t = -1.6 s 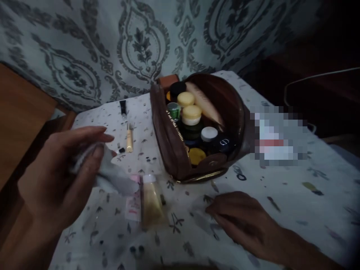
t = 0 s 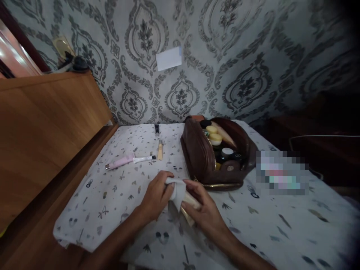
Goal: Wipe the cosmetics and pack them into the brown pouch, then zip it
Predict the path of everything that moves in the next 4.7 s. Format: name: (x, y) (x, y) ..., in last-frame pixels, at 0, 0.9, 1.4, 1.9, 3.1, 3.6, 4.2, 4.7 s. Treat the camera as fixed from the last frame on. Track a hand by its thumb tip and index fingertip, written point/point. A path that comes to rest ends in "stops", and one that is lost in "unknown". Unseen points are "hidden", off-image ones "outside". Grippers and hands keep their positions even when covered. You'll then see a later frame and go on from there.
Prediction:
white wipe: (177, 193) (173, 185) (139, 168) (150, 186) (174, 179) (155, 201) (177, 190) (209, 155)
beige tube with white cap: (190, 205) (186, 207) (183, 191) (177, 195) (185, 189) stops
pink and white cartoon tube: (162, 193) (162, 193) (162, 193) (162, 193) (181, 205) (171, 205) (208, 193) (287, 148)
left hand: (173, 182)/(175, 179) (173, 182)/(170, 175) (136, 158)/(136, 162) (151, 180)/(150, 183) (172, 183)/(170, 181) (162, 177)/(167, 187) (184, 181)/(179, 181) (209, 157)/(214, 145)
right hand: (181, 200)/(182, 182) (183, 203)/(178, 191) (185, 193)/(184, 185) (178, 203)/(179, 184) (178, 208)/(170, 191) (184, 216)/(172, 204) (224, 196)/(219, 198) (312, 143)/(312, 155)

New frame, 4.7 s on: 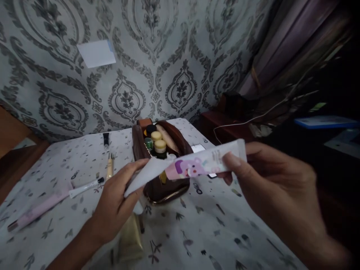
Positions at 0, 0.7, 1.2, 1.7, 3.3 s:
white wipe: (144, 177) (145, 165) (147, 168) (145, 169) (130, 162)
pink and white cartoon tube: (204, 162) (170, 152) (167, 153) (166, 158) (163, 160)
left hand: (144, 181)/(149, 162) (141, 171)/(146, 156) (139, 174)/(145, 155) (139, 174)/(145, 155) (137, 163)/(133, 157)
right hand: (219, 156)/(221, 166) (168, 140)/(171, 150) (168, 147)/(166, 148) (163, 153)/(158, 147) (167, 153)/(167, 149)

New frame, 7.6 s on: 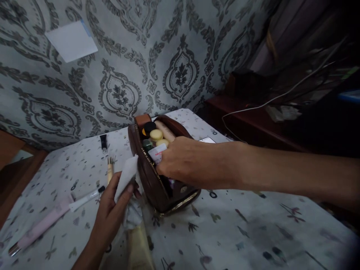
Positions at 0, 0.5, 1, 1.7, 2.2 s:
white wipe: (127, 178) (103, 196) (38, 222) (77, 263) hidden
plain pink tube: (44, 224) (44, 224) (49, 218) outside outside
left hand: (132, 182)/(134, 177) (107, 196)/(109, 188) (35, 230)/(41, 215) outside/(83, 237) unknown

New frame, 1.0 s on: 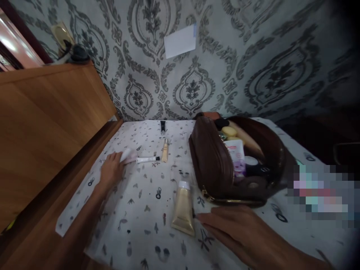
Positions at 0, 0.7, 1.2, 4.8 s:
white wipe: (124, 157) (158, 187) hidden (253, 153)
plain pink tube: (128, 159) (166, 198) (174, 200) (257, 110)
left hand: (123, 161)/(125, 155) (159, 186)/(157, 177) unknown
right hand: (207, 220)/(198, 227) (168, 211)/(163, 182) (178, 227)/(163, 202) (253, 119)/(258, 117)

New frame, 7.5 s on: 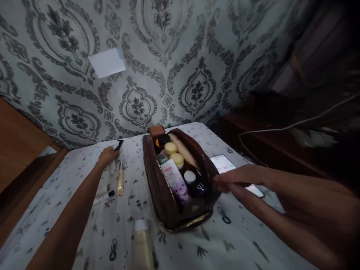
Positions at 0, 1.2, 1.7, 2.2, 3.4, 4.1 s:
white wipe: (111, 167) outside outside hidden outside outside
small black tube: (119, 146) outside outside (106, 242) outside (87, 259)
left hand: (120, 149)/(116, 151) outside outside unknown
right hand: (228, 188)/(216, 177) outside outside outside outside outside

